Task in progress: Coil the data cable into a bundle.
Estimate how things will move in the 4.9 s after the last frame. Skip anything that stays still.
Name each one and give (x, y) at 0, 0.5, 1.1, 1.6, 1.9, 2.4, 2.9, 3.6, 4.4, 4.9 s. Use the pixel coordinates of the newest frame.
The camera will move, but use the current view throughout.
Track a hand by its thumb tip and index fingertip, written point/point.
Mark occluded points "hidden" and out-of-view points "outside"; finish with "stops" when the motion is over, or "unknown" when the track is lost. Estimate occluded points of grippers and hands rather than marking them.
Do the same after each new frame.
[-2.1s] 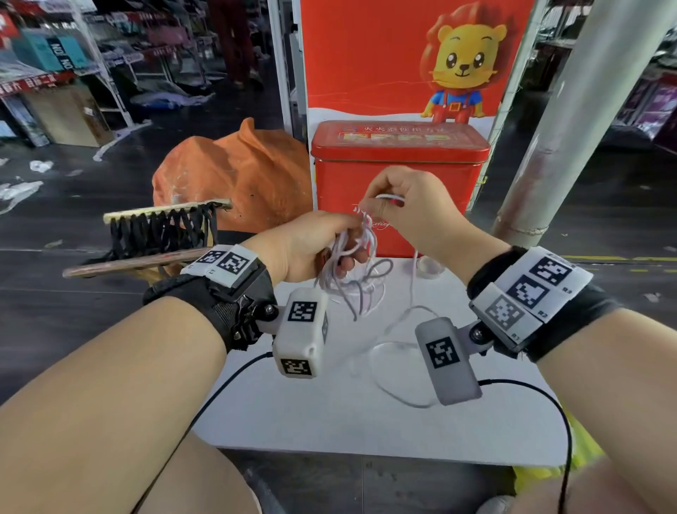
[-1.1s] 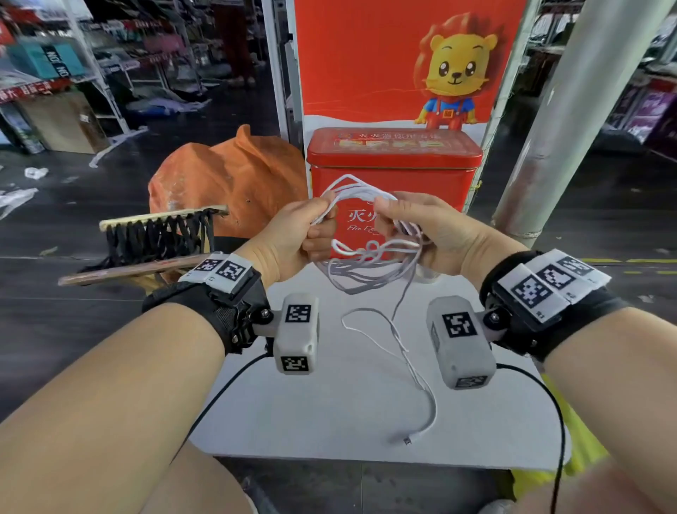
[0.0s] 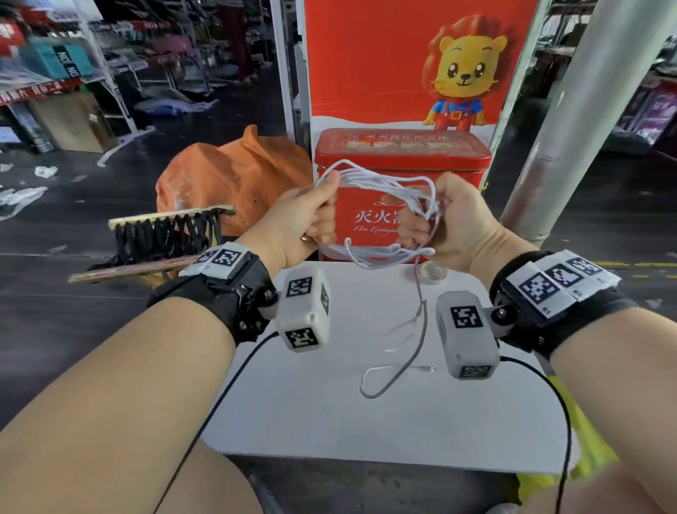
white data cable: (378, 212) (383, 227) (384, 234) (357, 225) (359, 244) (309, 202) (315, 208) (366, 202) (321, 223) (347, 260)
left hand: (337, 172)/(327, 201) (368, 196)/(332, 225) (357, 182)/(363, 244) (327, 176)/(316, 206) (330, 192)/(309, 220) (255, 161)/(263, 189) (264, 165)/(271, 194) (311, 145)/(313, 183) (304, 180)/(300, 187) (357, 229)/(363, 230)
right hand: (419, 191)/(395, 205) (379, 185)/(399, 213) (410, 177)/(417, 211) (402, 211)/(402, 233) (420, 200)/(455, 230) (427, 226)/(419, 240) (447, 282)/(449, 287) (396, 223)/(389, 236) (420, 260)/(388, 266) (355, 257)/(364, 246)

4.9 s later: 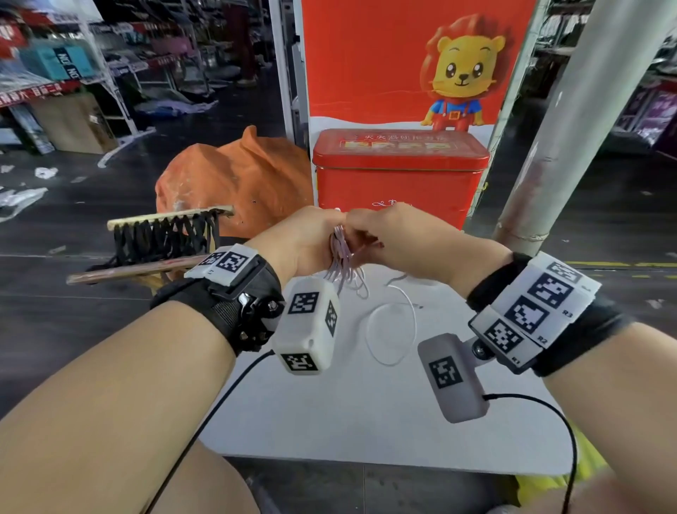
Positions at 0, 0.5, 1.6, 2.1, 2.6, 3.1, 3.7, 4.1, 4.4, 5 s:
white data cable: (344, 261) (353, 255) (366, 239) (364, 228) (376, 235) (352, 223) (329, 195) (311, 211) (325, 244) (333, 258)
left hand: (354, 230)/(359, 231) (358, 220)/(354, 222) (345, 166)/(339, 208) (321, 176)/(326, 214) (346, 199)/(347, 221) (326, 168)/(311, 200) (285, 145)/(282, 179) (285, 179)/(277, 188) (311, 210)/(302, 212) (328, 211)/(330, 224)
right hand: (351, 258)/(360, 247) (368, 212)/(393, 230) (389, 243)/(397, 250) (370, 216)/(382, 232) (398, 171)/(398, 203) (390, 193)/(376, 226) (431, 210)/(425, 229) (446, 250)/(441, 266) (411, 267)/(387, 274) (360, 242)/(358, 243)

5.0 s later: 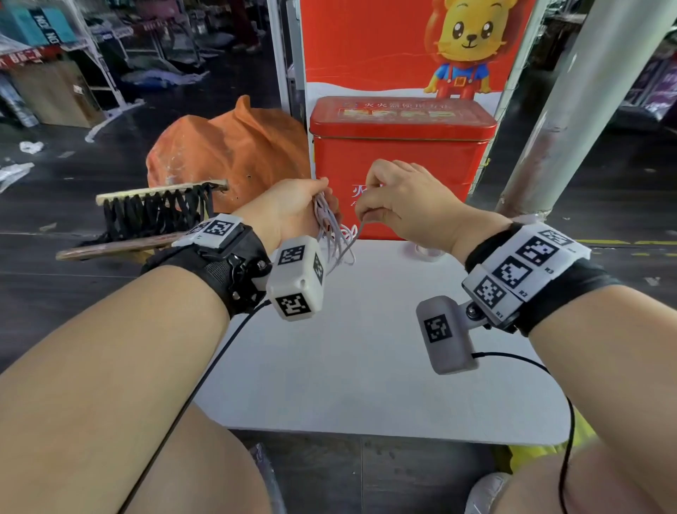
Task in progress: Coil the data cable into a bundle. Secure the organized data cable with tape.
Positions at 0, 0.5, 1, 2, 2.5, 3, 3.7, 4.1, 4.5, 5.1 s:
white data cable: (331, 231) (356, 233) (390, 236) (361, 226) (373, 201) (400, 220) (387, 253) (398, 265) (377, 250) (349, 252)
small roll of white tape: (426, 251) (426, 251) (426, 251) (426, 251) (426, 251) hidden hidden hidden (429, 247) (387, 200)
left hand: (326, 181)/(328, 195) (361, 191)/(372, 201) (395, 162)/(375, 206) (371, 174)/(354, 209) (342, 140)/(361, 174) (371, 172)/(364, 213) (395, 185)/(390, 206) (405, 207)/(399, 234) (371, 214)/(362, 233) (364, 215)/(362, 211)
right hand: (360, 214)/(357, 215) (363, 206)/(385, 205) (385, 166)/(411, 175) (416, 141)/(402, 142) (381, 192)/(375, 187) (413, 156)/(426, 189) (395, 241)/(396, 235) (408, 239)/(408, 235) (424, 246)/(423, 247) (382, 196)/(388, 216)

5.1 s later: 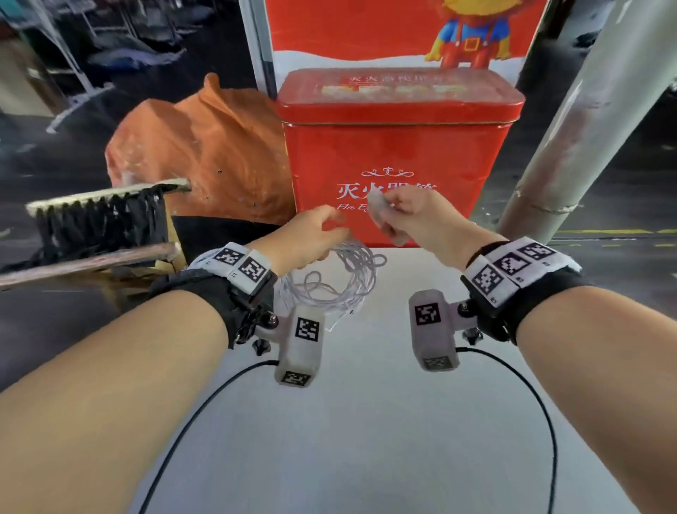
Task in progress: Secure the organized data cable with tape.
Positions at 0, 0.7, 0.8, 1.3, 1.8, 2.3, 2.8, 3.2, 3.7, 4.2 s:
white data cable: (334, 276) (314, 275) (317, 280) (317, 282) (284, 256) (308, 286) (295, 274) (314, 286) (347, 301) (337, 302)
small roll of white tape: (381, 210) (363, 202) (356, 202) (354, 221) (358, 204) (331, 236) (357, 209) (383, 318) (331, 229) (401, 319)
left hand: (352, 228)/(349, 221) (313, 199)/(323, 198) (329, 207)/(323, 183) (337, 220)/(350, 198) (279, 195)/(286, 214) (330, 230)/(317, 257) (315, 209)/(315, 227) (315, 204)/(305, 233) (336, 210)/(329, 231) (346, 221)/(329, 259)
right hand: (374, 203)/(382, 228) (362, 202)/(365, 211) (368, 219)/(357, 211) (356, 220)/(347, 227) (378, 208)/(396, 230) (329, 230)/(331, 206) (372, 205)/(379, 218) (331, 219)/(340, 219) (323, 240)/(324, 191) (320, 257)/(344, 230)

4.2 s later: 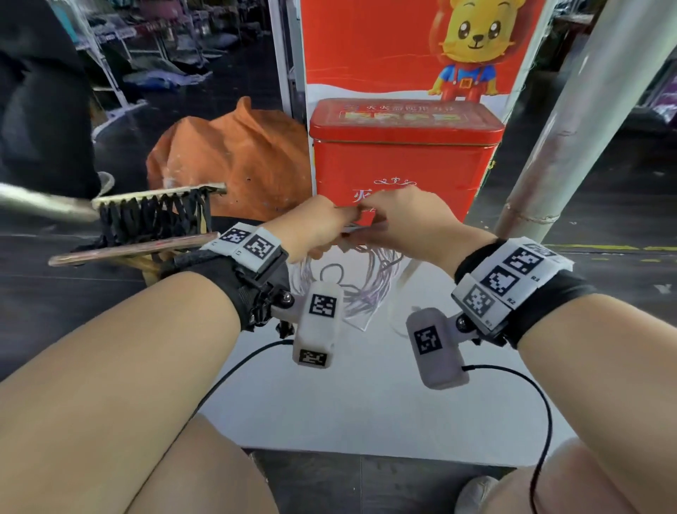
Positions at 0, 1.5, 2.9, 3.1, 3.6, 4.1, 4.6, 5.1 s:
white data cable: (354, 271) (367, 263) (365, 268) (362, 272) (361, 261) (361, 257) (368, 279) (364, 264)
small roll of white tape: (402, 281) (374, 205) (396, 203) (396, 211) (373, 213) (368, 203) (388, 187) (377, 193)
left hand: (363, 210)/(350, 238) (374, 186)/(370, 213) (369, 199)/(372, 212) (370, 210)/(373, 221) (356, 202)/(363, 206) (357, 200)/(362, 207) (376, 221)/(382, 229) (377, 204)/(373, 205)
right hand: (343, 236)/(361, 219) (372, 211)/(374, 184) (367, 210)/(384, 213) (377, 211)/(382, 219) (375, 177)/(389, 181) (365, 198)/(380, 215) (390, 178)/(394, 193) (391, 174)/(402, 158)

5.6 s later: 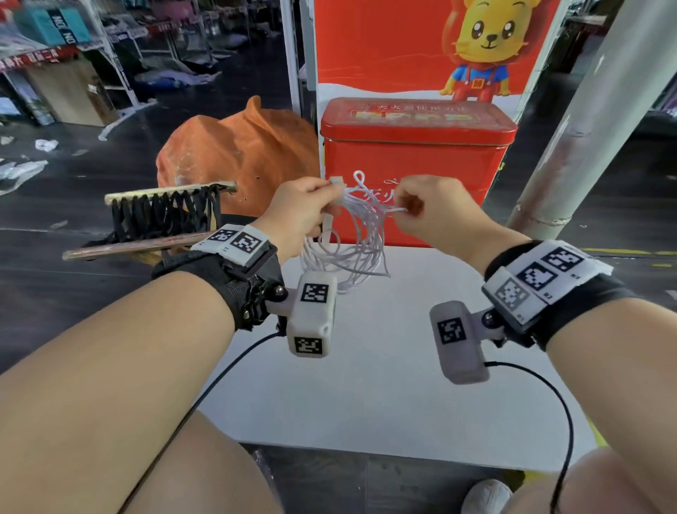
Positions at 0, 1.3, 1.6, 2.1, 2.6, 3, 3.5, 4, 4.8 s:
white data cable: (350, 235) (360, 250) (365, 260) (370, 272) (376, 256) (375, 243) (409, 277) (387, 287) (375, 258)
small roll of white tape: (333, 196) (359, 189) (366, 215) (376, 257) (374, 235) (387, 213) (376, 204) (385, 244) (365, 226)
left hand: (342, 183)/(343, 188) (361, 183)/(364, 189) (370, 187)/(376, 192) (397, 202)/(374, 206) (372, 202)/(360, 198) (390, 217)/(375, 232) (352, 153)/(341, 181) (349, 192)/(324, 187) (388, 196)/(365, 215)
right hand: (400, 214)/(401, 213) (383, 194)/(380, 163) (363, 208)/(358, 178) (376, 227)/(387, 233) (391, 223)/(384, 234) (386, 203)/(389, 221) (408, 229)/(395, 222) (375, 223)/(388, 257) (375, 170)/(378, 199)

